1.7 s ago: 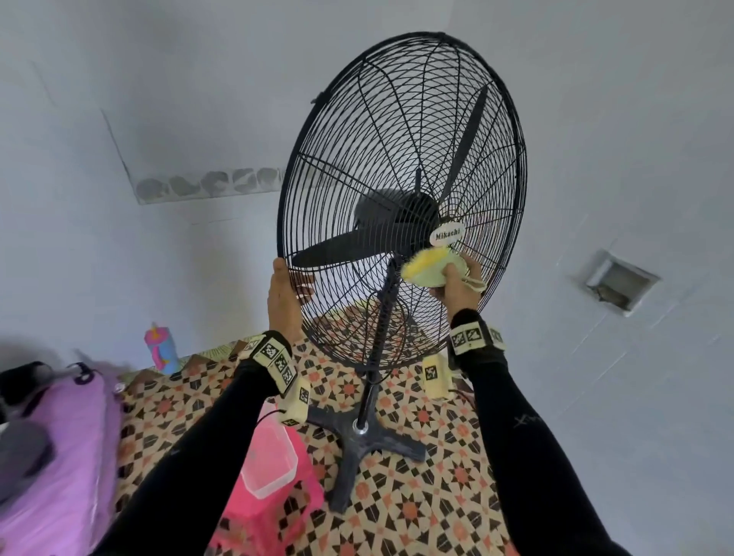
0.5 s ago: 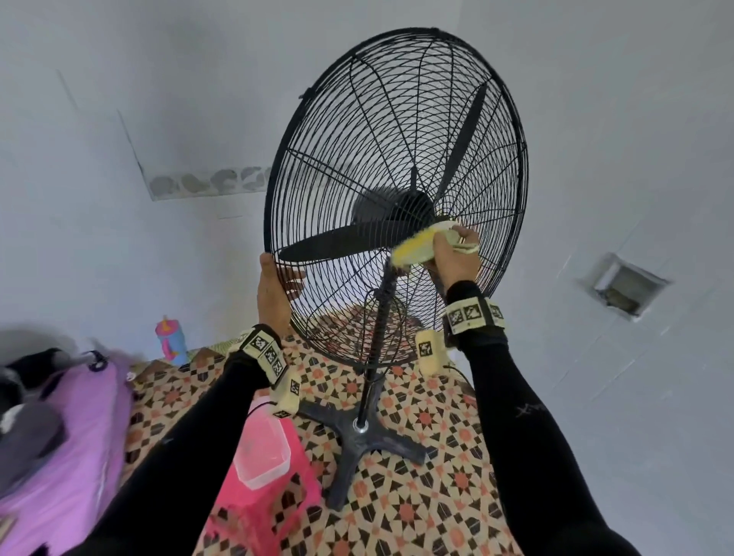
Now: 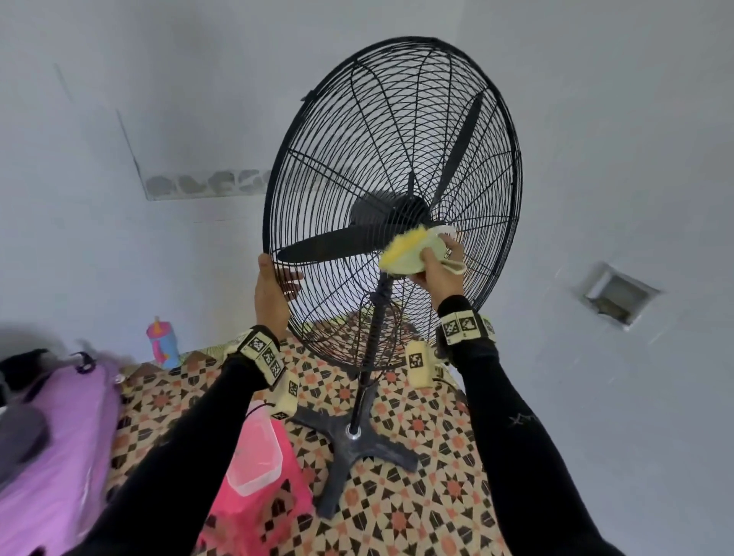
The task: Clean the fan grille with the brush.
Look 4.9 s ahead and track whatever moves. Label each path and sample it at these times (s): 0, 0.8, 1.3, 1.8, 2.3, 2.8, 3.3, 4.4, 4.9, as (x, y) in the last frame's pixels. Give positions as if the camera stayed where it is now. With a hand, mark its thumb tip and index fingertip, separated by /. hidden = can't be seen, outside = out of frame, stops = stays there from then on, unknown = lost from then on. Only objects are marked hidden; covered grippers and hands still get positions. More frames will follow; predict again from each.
pale green brush with yellow bristles: (412, 252) (417, 264) (387, 296) (389, 281) (403, 287) (414, 281) (373, 318) (332, 343) (298, 364)
left hand: (260, 257)/(287, 261) (260, 256)/(285, 263) (256, 255)/(287, 267) (267, 263)/(287, 274) (275, 264)/(286, 281) (321, 295)/(305, 275) (318, 294)/(297, 275) (309, 295)/(288, 275) (314, 298)/(293, 284)
right hand: (421, 256)/(436, 243) (428, 270)/(443, 253) (397, 292)/(401, 269) (414, 281)/(406, 282) (422, 287)/(438, 279) (426, 295)/(446, 278) (393, 317)/(403, 299) (346, 350)/(368, 331) (285, 377)/(300, 378)

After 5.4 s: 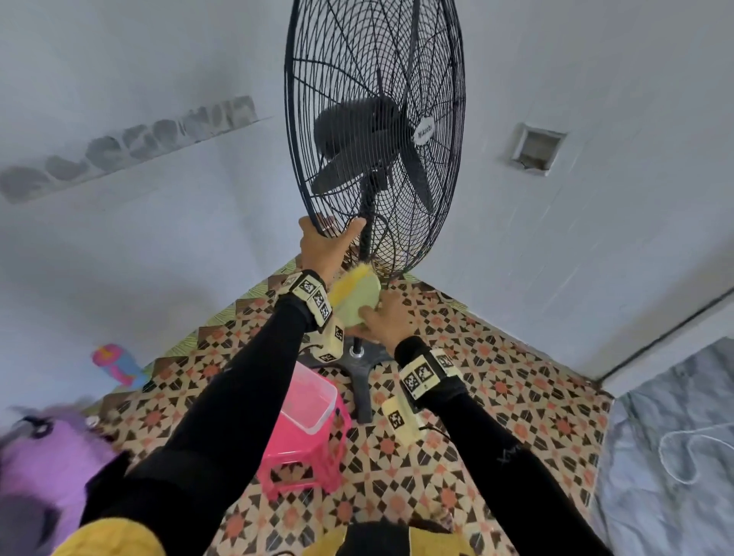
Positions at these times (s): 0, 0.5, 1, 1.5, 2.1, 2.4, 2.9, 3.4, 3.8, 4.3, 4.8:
pale green brush with yellow bristles: (356, 295) (408, 262) (402, 294) (403, 287) (382, 281) (399, 278) (387, 273) (393, 260) (395, 258) (402, 244) (420, 255)
left hand: (361, 220)/(324, 221) (362, 217)/(320, 217) (364, 218)/(323, 218) (360, 218)/(313, 216) (360, 214)/(317, 215) (359, 219)/(321, 214) (360, 218)/(327, 218) (364, 226)/(334, 237) (366, 223)/(339, 236) (356, 233)/(316, 253) (360, 229)/(326, 245)
right hand: (362, 305)/(371, 301) (398, 282)/(404, 280) (400, 310)/(411, 304) (394, 296)/(395, 292) (379, 292)/(379, 292) (386, 290)/(388, 291) (393, 284)/(390, 280) (407, 269)/(410, 273) (412, 265)/(409, 271) (422, 250)/(431, 266) (430, 256)/(444, 270)

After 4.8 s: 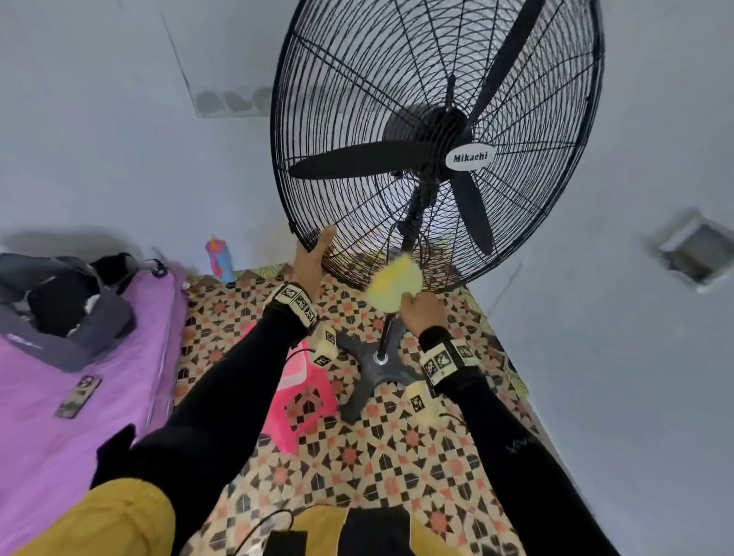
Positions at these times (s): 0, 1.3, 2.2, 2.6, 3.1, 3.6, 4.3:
pale green brush with yellow bristles: (395, 284) (405, 262) (399, 241) (416, 252) (406, 228) (414, 232) (427, 216)
left hand: (331, 226)/(316, 229) (333, 234)/(319, 231) (334, 233)/(318, 232) (344, 237)/(325, 237) (371, 261)/(305, 252) (361, 264)/(300, 256) (366, 262)/(305, 262)
right hand: (406, 291)/(412, 313) (419, 266)/(429, 244) (415, 244)/(422, 239) (430, 260)/(440, 253) (426, 240)/(435, 232) (434, 241)/(444, 239) (449, 227)/(459, 228)

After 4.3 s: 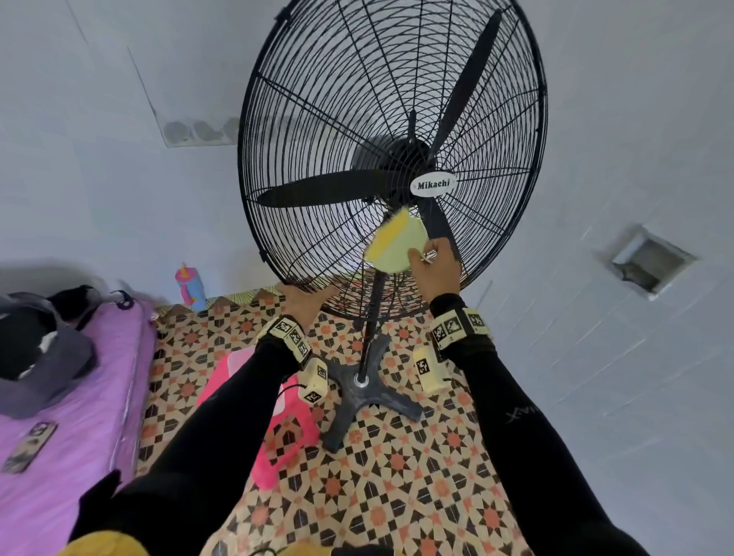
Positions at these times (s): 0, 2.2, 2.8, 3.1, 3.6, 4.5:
pale green brush with yellow bristles: (397, 241) (415, 219) (430, 228) (448, 229) (444, 218) (445, 206)
right hand: (418, 251)/(428, 251) (432, 223)/(436, 223) (445, 233)/(465, 245) (459, 229)/(466, 239) (466, 219)/(472, 222) (457, 217)/(477, 194)

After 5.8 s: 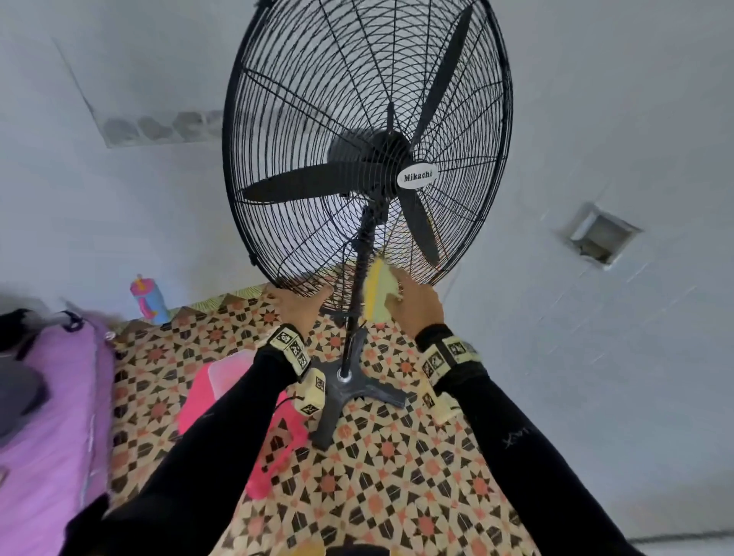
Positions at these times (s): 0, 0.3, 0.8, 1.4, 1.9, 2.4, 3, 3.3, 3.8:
pale green brush with yellow bristles: (380, 291) (384, 274) (369, 324) (355, 328) (358, 333) (359, 339) (386, 337) (367, 322) (344, 334)
left hand: (331, 283)/(262, 290) (336, 283)/(280, 288) (343, 279)/(288, 286) (334, 283)/(299, 288) (328, 283)/(319, 300) (330, 292)/(322, 293) (336, 292)/(312, 295) (344, 295)/(324, 307) (345, 293)/(317, 309)
right hand: (392, 291)/(395, 263) (392, 294)/(403, 262) (382, 328)/(387, 297) (358, 346)/(363, 353) (350, 355)/(353, 364) (344, 356)/(347, 367) (369, 349)/(373, 353) (352, 341)/(355, 348) (348, 356)/(354, 360)

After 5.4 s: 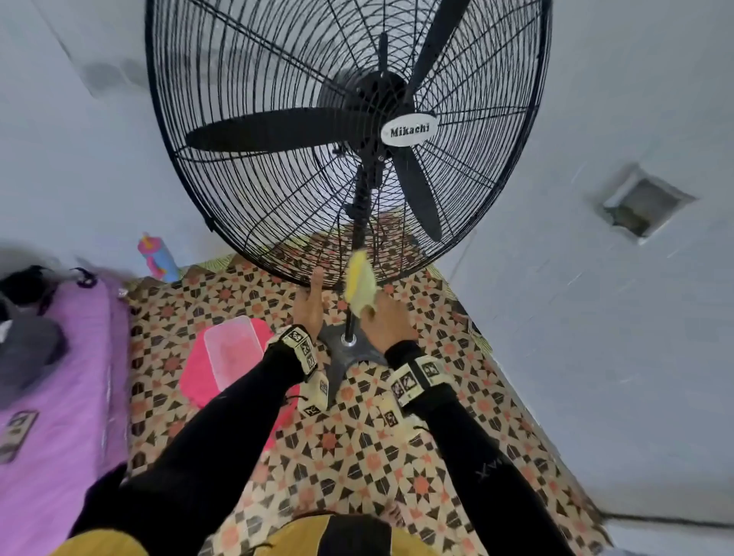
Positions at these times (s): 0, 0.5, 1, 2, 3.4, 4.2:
pale green brush with yellow bristles: (360, 283) (409, 273) (407, 262) (359, 256) (389, 256) (365, 232)
right hand: (370, 307)/(373, 307) (414, 288)/(419, 286) (414, 291)/(418, 277) (379, 274)/(378, 276) (390, 263)/(395, 232) (377, 243)/(382, 217)

